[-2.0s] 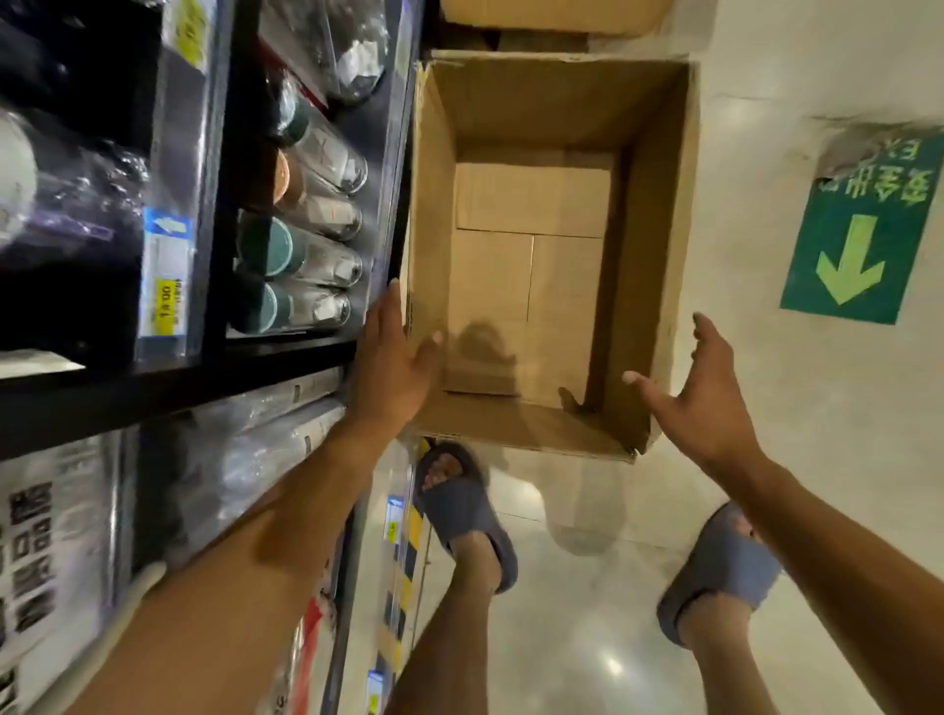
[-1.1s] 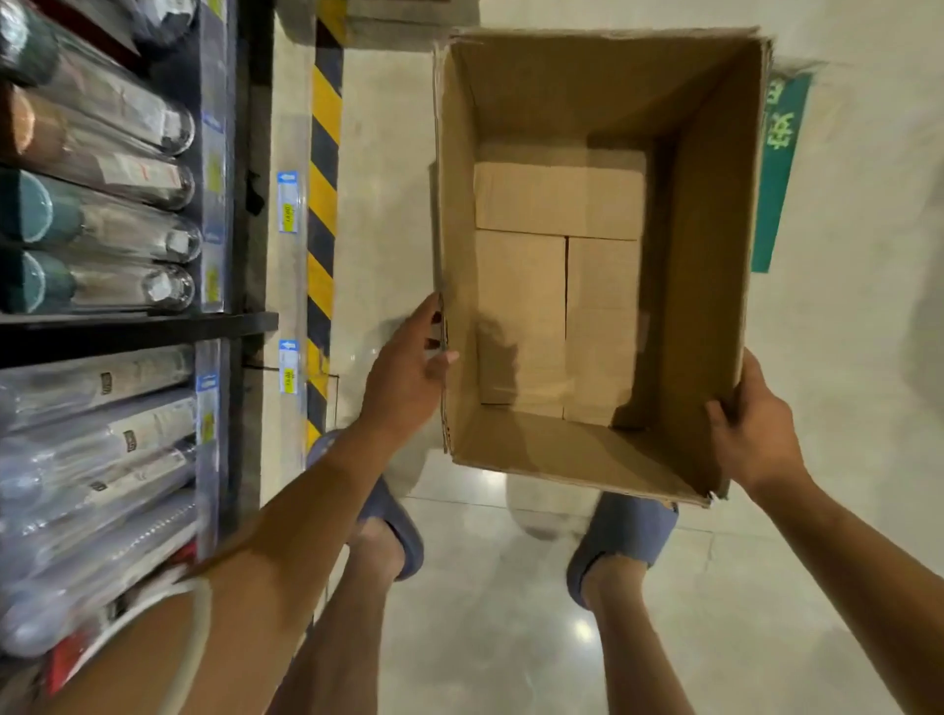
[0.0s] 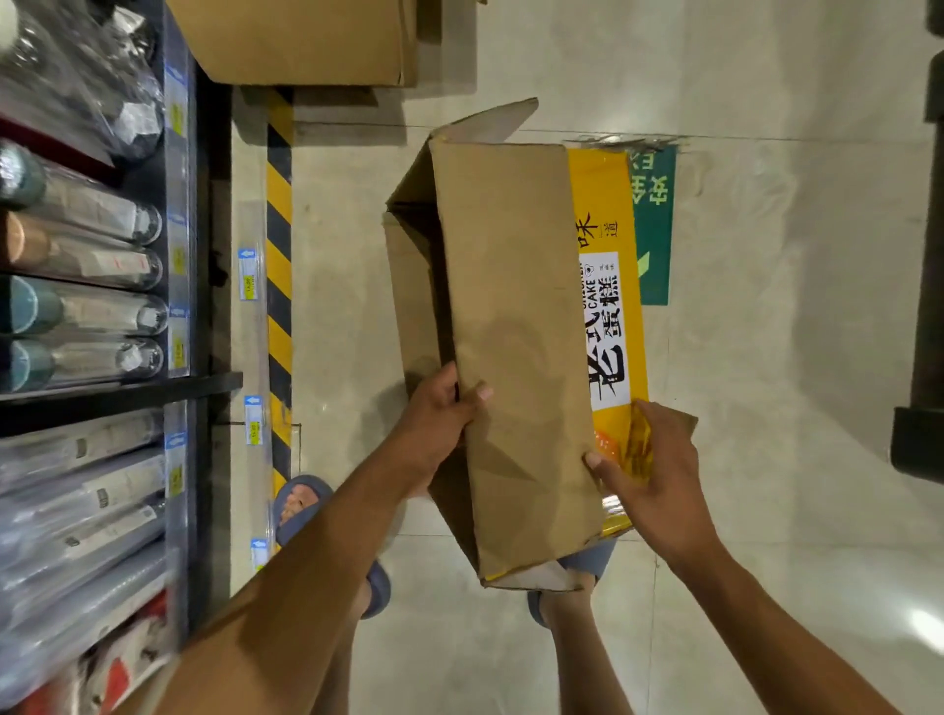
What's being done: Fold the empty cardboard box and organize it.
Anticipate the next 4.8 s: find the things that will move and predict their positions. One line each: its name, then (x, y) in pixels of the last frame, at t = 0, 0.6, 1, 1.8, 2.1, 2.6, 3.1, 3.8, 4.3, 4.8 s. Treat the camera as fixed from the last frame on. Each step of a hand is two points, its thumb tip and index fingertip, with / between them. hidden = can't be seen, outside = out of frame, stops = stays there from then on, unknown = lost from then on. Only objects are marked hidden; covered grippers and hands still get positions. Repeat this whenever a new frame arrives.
yellow printed cardboard cake box: (524, 346) (532, 343) (528, 352) (503, 355) (513, 339) (519, 357) (526, 328) (527, 319) (531, 317) (545, 329)
left hand: (487, 387)/(495, 367) (455, 363)/(456, 341) (560, 412)/(513, 323) (431, 398)/(349, 348) (447, 378)/(363, 332) (470, 420)/(449, 342) (540, 363)/(494, 278) (539, 392)/(502, 320) (566, 376)/(514, 311) (608, 372)/(627, 378)
right hand: (590, 448)/(625, 403) (583, 440)/(617, 406) (571, 450)/(606, 417) (573, 459)/(604, 436) (611, 399)/(576, 412) (705, 445)/(720, 444) (525, 486)/(542, 435) (674, 224)/(685, 188) (708, 156)/(715, 101) (612, 383)/(640, 312)

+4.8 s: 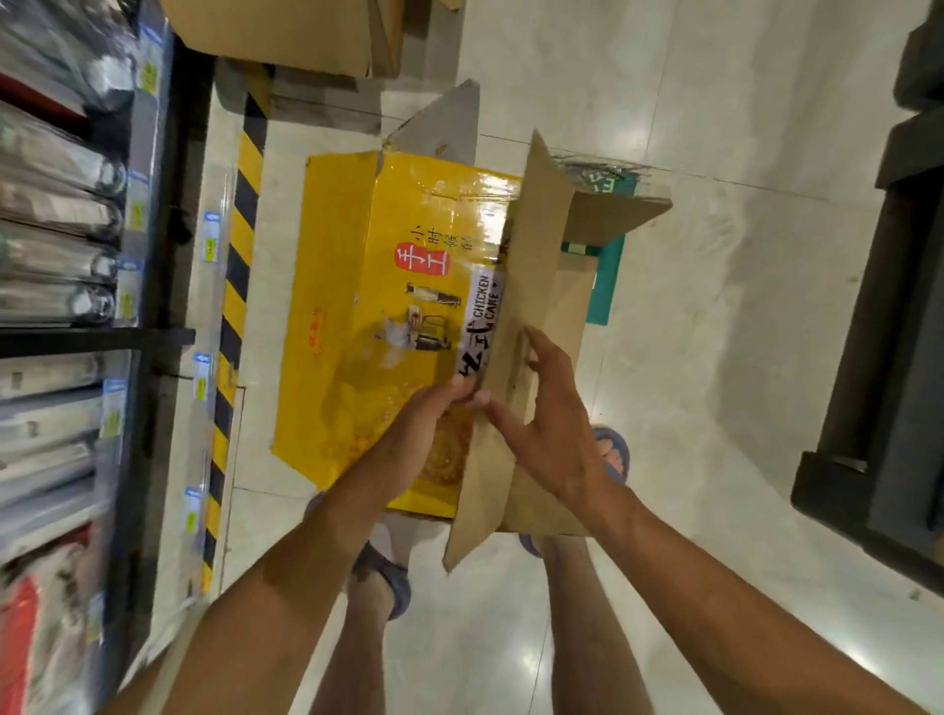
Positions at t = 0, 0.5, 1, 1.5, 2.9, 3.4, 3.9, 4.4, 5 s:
yellow printed cardboard cake box: (435, 336) (459, 329) (444, 322) (446, 324) (467, 449) (468, 460) (462, 421) (453, 418) (463, 408)
left hand: (479, 383)/(496, 390) (411, 520)/(405, 421) (370, 490)/(380, 426) (339, 480)/(384, 432) (396, 583)/(427, 546) (364, 591)/(348, 541) (370, 412)/(349, 393) (366, 394)/(356, 383) (446, 313)/(463, 335)
right hand: (478, 393)/(524, 333) (581, 459)/(625, 410) (493, 504)/(474, 448) (532, 521)/(480, 461) (524, 593)/(490, 553) (500, 619)/(505, 562) (461, 385)/(494, 360) (456, 365)/(463, 361) (465, 391)/(481, 401)

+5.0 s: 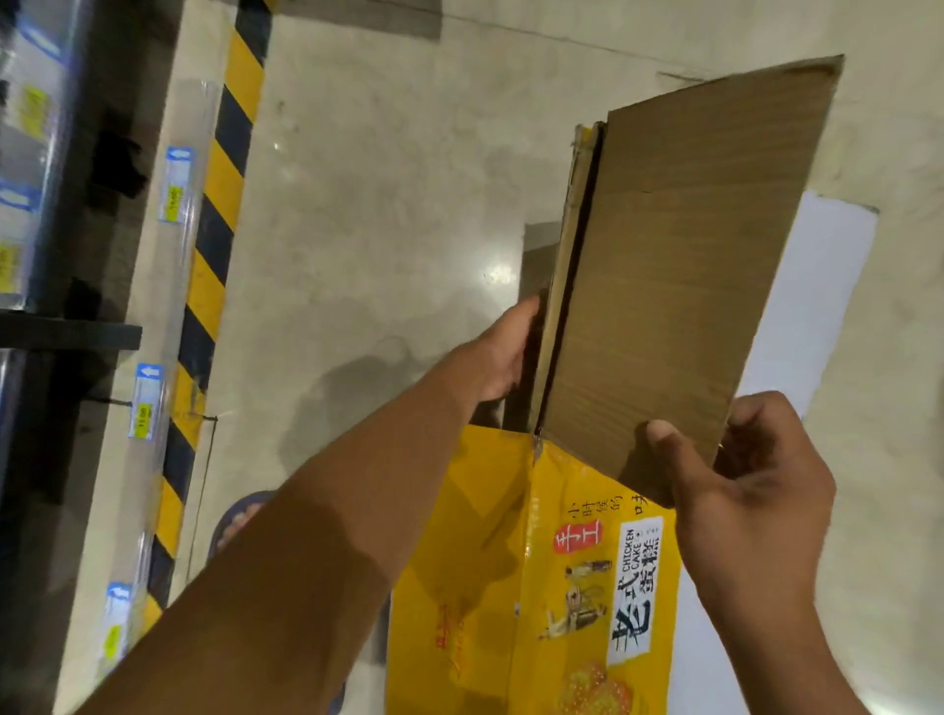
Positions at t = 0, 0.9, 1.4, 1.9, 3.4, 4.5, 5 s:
yellow printed cardboard cake box: (612, 457) (630, 458) (600, 462) (570, 448) (539, 369) stops
left hand: (554, 297)/(575, 335) (477, 306)/(455, 301) (422, 326)/(412, 305) (379, 346)/(377, 311) unknown
right hand: (652, 428)/(703, 448) (599, 367)/(615, 358) (415, 424)/(452, 363) (479, 502)/(517, 429) unknown

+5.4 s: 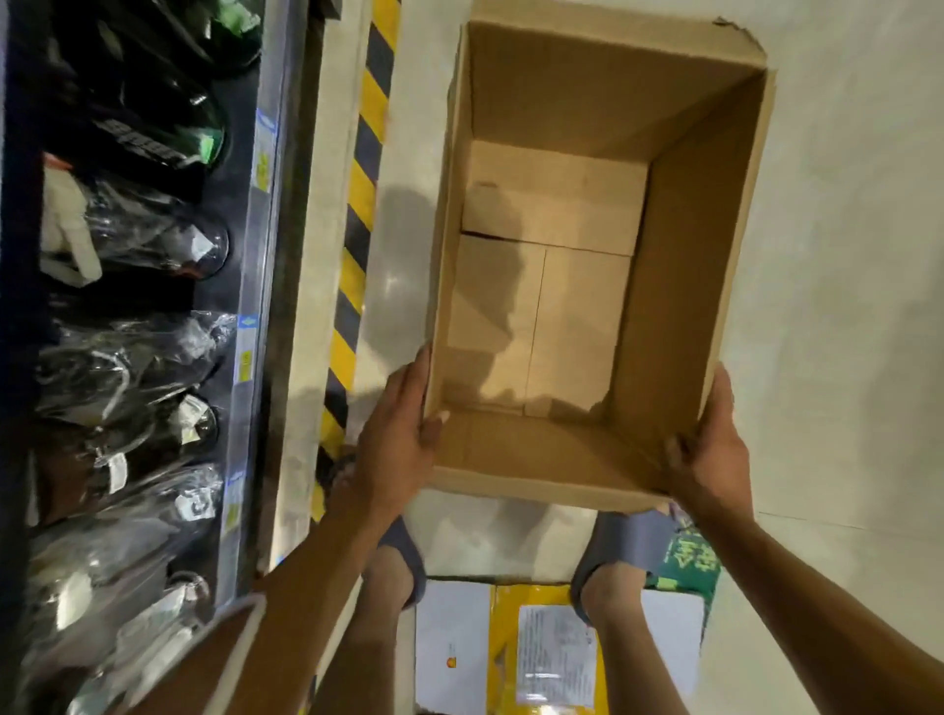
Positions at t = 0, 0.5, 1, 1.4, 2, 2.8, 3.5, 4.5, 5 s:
brown cardboard box with orange print: (583, 273) (683, 267) (636, 250) (630, 260) (741, 291) (683, 277) (698, 281) (751, 272) (719, 277)
left hand: (443, 406)/(424, 343) (509, 389)/(493, 324) (706, 335)/(716, 304) (696, 347)/(712, 307) (685, 331)/(680, 293) (799, 400)/(752, 265) (825, 397)/(761, 258) (810, 371)/(759, 254) (860, 313)/(825, 211)
right hand: (670, 423)/(713, 358) (787, 462)/(875, 378) (660, 451)/(721, 385) (789, 343)/(784, 343) (871, 399)/(909, 394) (890, 363)/(886, 341) (898, 503)/(901, 504) outside (774, 445)/(805, 377)

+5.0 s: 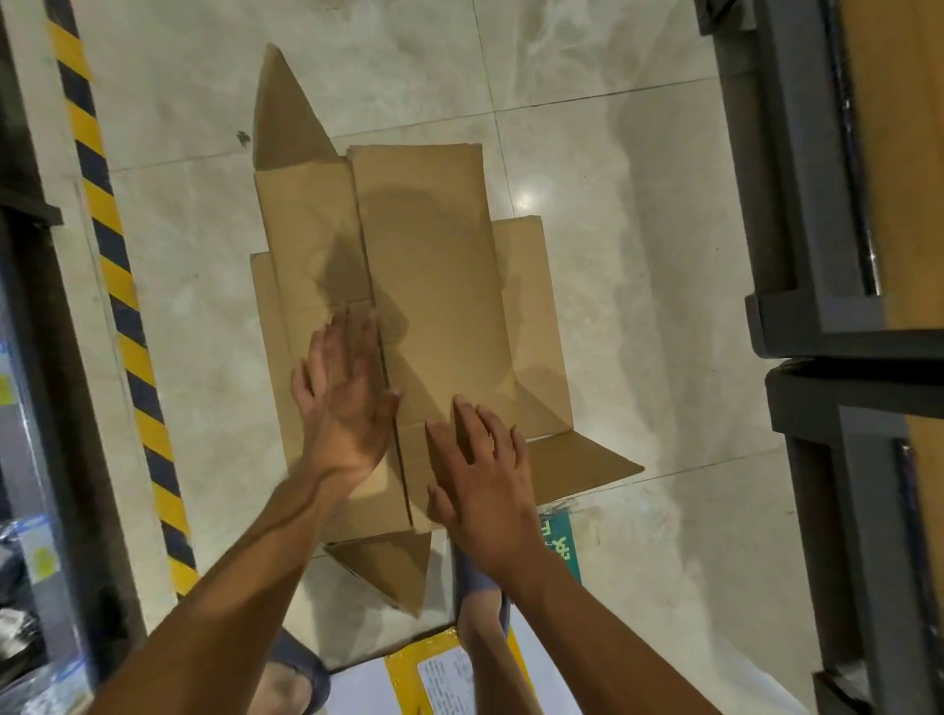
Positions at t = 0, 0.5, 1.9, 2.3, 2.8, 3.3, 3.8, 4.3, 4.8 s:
brown cardboard box with orange print: (406, 346) (414, 377) (412, 387) (409, 389) (459, 353) (400, 301) (388, 294) (408, 301) (417, 363)
left hand: (414, 381)/(372, 314) (449, 448)/(401, 354) (402, 450)/(404, 374) (443, 453)/(399, 375) (452, 481)/(422, 389) (233, 471)/(170, 392) (325, 480)/(258, 420) (349, 500)/(342, 419) (356, 572)/(366, 487)
right hand: (431, 486)/(435, 424) (517, 318)/(534, 263) (405, 580)/(438, 474) (540, 550)/(549, 469) (533, 555)/(525, 460) (513, 474)/(489, 401) (515, 461)/(484, 391) (508, 476)/(469, 388) (519, 516)/(489, 456)

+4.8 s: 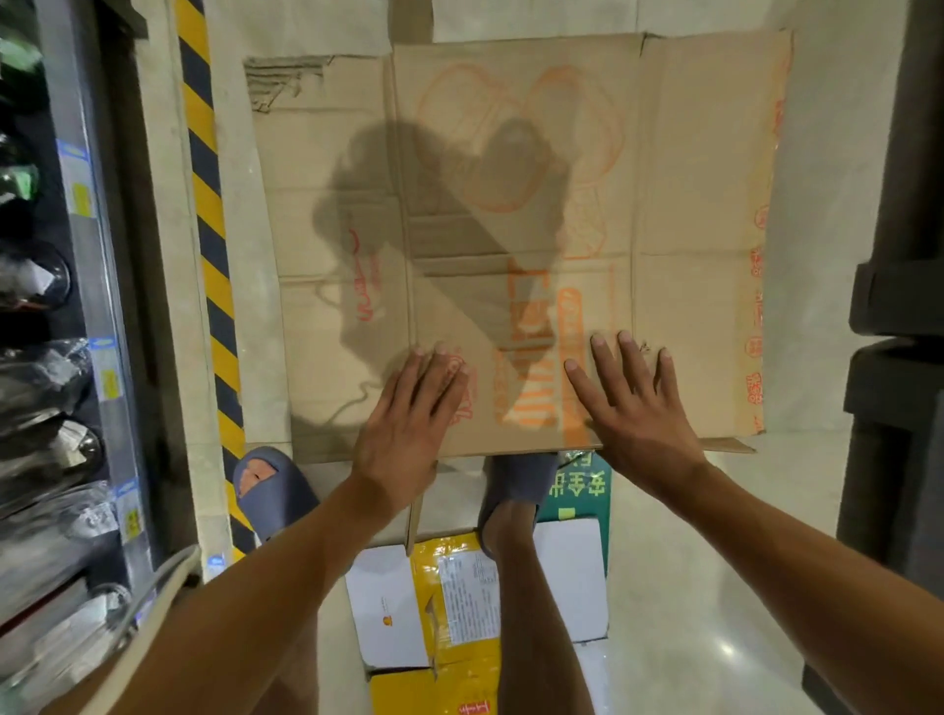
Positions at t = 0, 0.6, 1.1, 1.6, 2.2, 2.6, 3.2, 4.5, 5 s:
brown cardboard box with orange print: (524, 248) (506, 320) (493, 245) (492, 196) (517, 201) (544, 218) (526, 211) stops
left hand: (422, 448)/(452, 364) (398, 514)/(435, 459) (403, 412)/(422, 352) (397, 386)/(386, 325) (366, 238)/(332, 178) (358, 241)/(333, 177) outside unknown
right hand: (596, 428)/(582, 359) (596, 517)/(551, 460) (541, 406)/(532, 353) (506, 375)/(516, 320) (433, 86)/(451, 58) (369, 158)/(374, 133) outside unknown

